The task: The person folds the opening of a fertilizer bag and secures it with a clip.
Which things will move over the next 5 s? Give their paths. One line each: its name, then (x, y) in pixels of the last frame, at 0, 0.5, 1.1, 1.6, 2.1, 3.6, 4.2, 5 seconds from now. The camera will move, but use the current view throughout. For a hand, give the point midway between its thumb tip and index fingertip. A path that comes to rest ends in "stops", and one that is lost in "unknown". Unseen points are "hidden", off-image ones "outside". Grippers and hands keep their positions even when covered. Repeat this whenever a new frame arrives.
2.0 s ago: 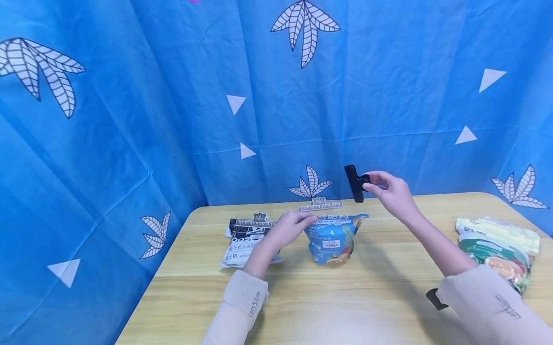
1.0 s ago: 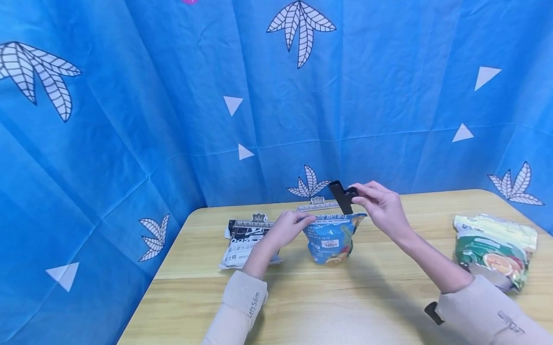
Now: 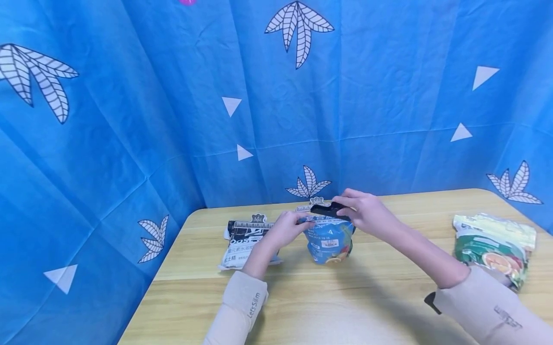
black bag clip: (331, 211) (315, 219) (318, 218) (331, 214) (331, 215) (328, 199) (331, 205) (335, 218)
blue fertilizer bag: (330, 240) (329, 241) (330, 241) (331, 238) (330, 238) (328, 227) (332, 231) (340, 241)
left hand: (313, 223) (313, 226) (313, 224) (309, 232) (318, 241) (317, 237) (326, 241) (329, 245)
right hand: (332, 208) (323, 216) (323, 217) (352, 218) (341, 238) (339, 228) (347, 233) (351, 241)

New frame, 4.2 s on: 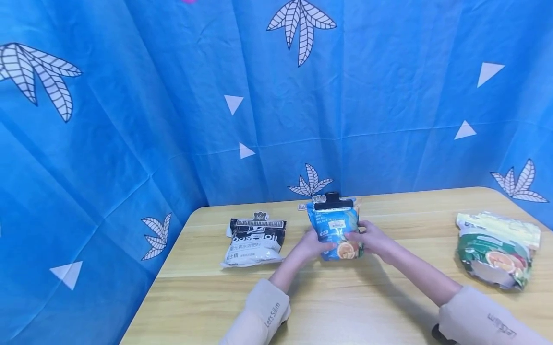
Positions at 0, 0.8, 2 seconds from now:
black bag clip: (334, 203) (337, 216) (338, 215)
blue fertilizer bag: (334, 229) (342, 239) (344, 239)

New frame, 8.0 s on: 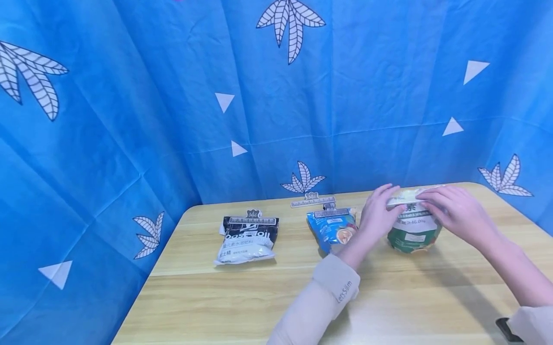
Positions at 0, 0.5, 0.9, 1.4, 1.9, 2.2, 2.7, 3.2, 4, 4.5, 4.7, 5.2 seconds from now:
left hand: (401, 196) (406, 203) (410, 207) (410, 209) (410, 209) (410, 208) (403, 207) (404, 209) (410, 210) (406, 212) (406, 211) (408, 207)
right hand: (419, 202) (418, 201) (416, 210) (417, 212) (417, 212) (418, 212) (417, 210) (418, 210) (435, 207) (440, 205) (440, 205) (435, 206)

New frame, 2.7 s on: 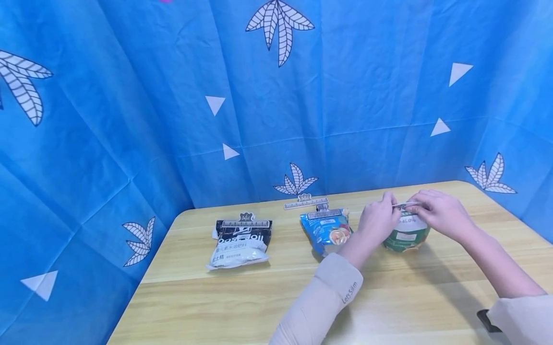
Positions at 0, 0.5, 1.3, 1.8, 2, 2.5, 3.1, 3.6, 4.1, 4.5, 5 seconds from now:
right hand: (407, 209) (408, 210) (424, 205) (430, 204) (429, 204) (424, 205) (417, 209) (421, 205) (425, 204) (427, 203) (432, 203)

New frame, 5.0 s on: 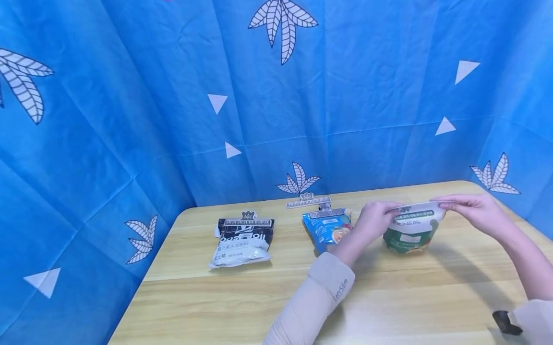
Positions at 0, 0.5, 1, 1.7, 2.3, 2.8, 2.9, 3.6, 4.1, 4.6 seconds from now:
left hand: (402, 209) (403, 209) (403, 210) (408, 212) (408, 212) (408, 213) (408, 213) (363, 189) (296, 205) (294, 208)
right hand: (436, 204) (431, 207) (431, 208) (421, 209) (411, 209) (430, 209) (429, 210) (433, 206) stops

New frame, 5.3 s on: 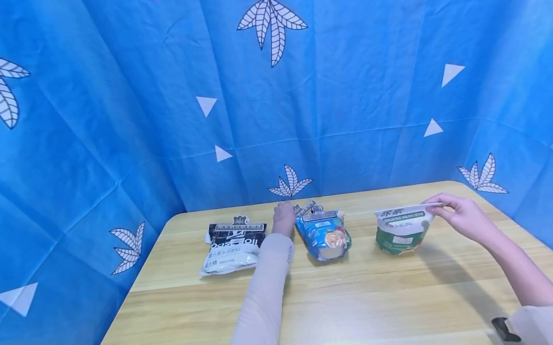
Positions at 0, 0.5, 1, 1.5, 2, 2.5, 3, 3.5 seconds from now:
white piano-key clip: (302, 208) (294, 200) (304, 186) (359, 178) (399, 182) (415, 189) (421, 202) (421, 204)
left hand: (285, 210) (285, 202) (296, 187) (349, 172) (386, 175) (405, 185) (420, 200) (418, 206)
right hand: (425, 208) (428, 206) (428, 207) (432, 206) stops

